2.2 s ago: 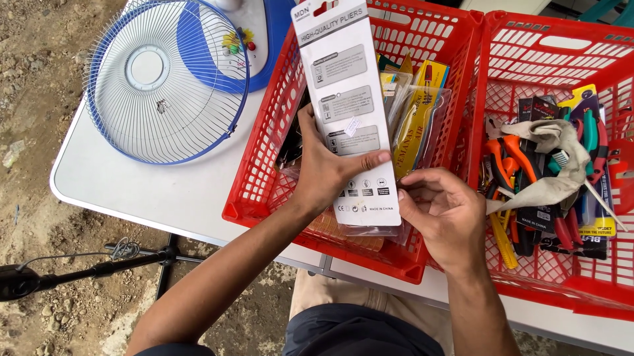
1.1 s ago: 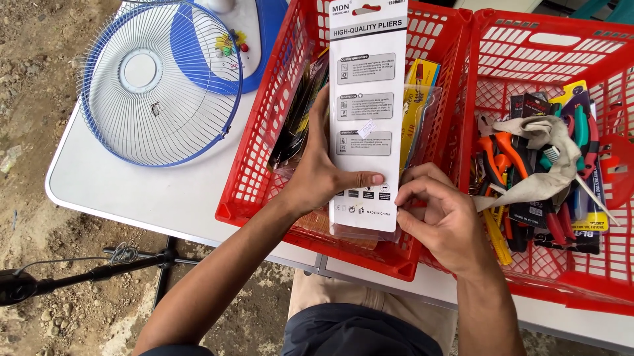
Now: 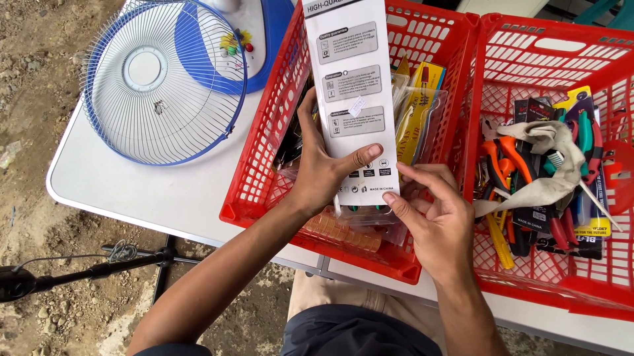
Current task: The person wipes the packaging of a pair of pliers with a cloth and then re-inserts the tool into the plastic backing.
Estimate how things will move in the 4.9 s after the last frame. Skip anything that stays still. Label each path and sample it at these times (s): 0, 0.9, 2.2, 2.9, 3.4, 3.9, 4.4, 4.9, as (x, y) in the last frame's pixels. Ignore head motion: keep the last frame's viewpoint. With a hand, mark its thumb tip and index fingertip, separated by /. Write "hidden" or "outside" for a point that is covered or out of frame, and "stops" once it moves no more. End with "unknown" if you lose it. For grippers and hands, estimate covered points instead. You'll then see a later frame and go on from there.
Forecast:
pliers blister pack with white backing card: (353, 105) (353, 103) (338, 104) (321, 118) (330, 121) (345, 122) (356, 125) (364, 135)
left hand: (387, 150)/(322, 80) (370, 134)/(331, 81) (368, 133)/(327, 96) (359, 107)/(309, 101) (381, 122)/(324, 105) (384, 125)/(344, 111) (390, 136)/(355, 112) (397, 148)/(365, 118)
right hand: (384, 196)/(399, 165) (394, 206)/(401, 166) (405, 204)/(402, 173) (387, 202)/(384, 182) (384, 174)/(382, 156) (387, 141)/(385, 116) (398, 133)/(398, 103) (400, 147)/(399, 109)

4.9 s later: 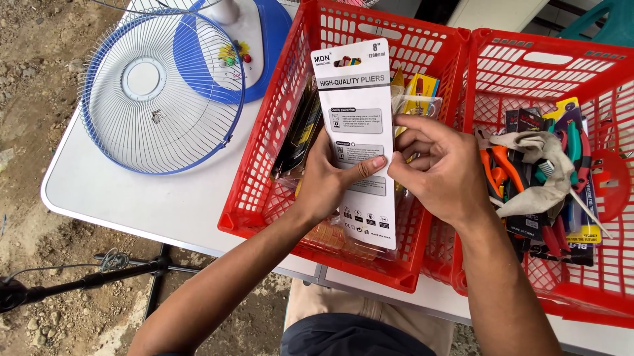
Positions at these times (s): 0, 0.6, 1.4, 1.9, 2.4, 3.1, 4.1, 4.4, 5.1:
pliers blister pack with white backing card: (359, 146) (363, 153) (369, 158) (367, 157) (367, 156) (357, 155) (364, 160) (371, 163) (372, 166)
left hand: (391, 159)/(359, 130) (394, 166)/(363, 134) (388, 166)/(374, 133) (384, 161)/(373, 137) (383, 163)/(371, 134) (376, 155)/(362, 128) (382, 158)/(369, 144) (391, 164)/(378, 149) (391, 157)/(375, 149)
right hand: (393, 158)/(392, 121) (396, 138)/(394, 125) (405, 161)/(406, 146) (406, 159)/(409, 147) (396, 168)/(418, 140) (388, 152)/(392, 131) (394, 168)/(399, 144) (401, 171)/(400, 149) (404, 172)/(402, 156)

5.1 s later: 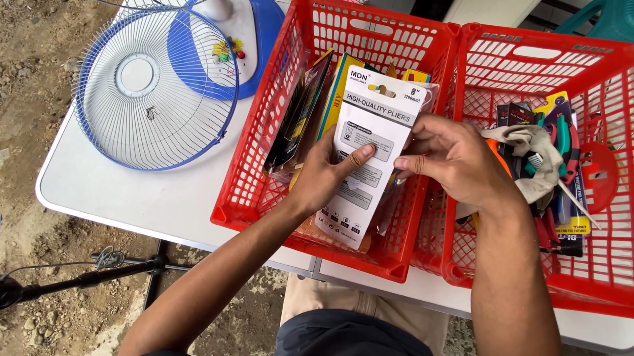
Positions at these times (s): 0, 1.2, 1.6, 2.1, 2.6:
pliers blister pack with white backing card: (365, 157) (358, 154) (330, 136) (302, 132) (308, 133)
left hand: (382, 148)/(367, 141) (380, 161)/(359, 123) (348, 132)/(330, 108) (298, 109)/(292, 101) (295, 107)/(293, 102)
right hand: (395, 163)/(393, 147) (395, 162)/(412, 130) (375, 166)/(371, 143) (374, 212)/(363, 195) (380, 221)/(383, 207)

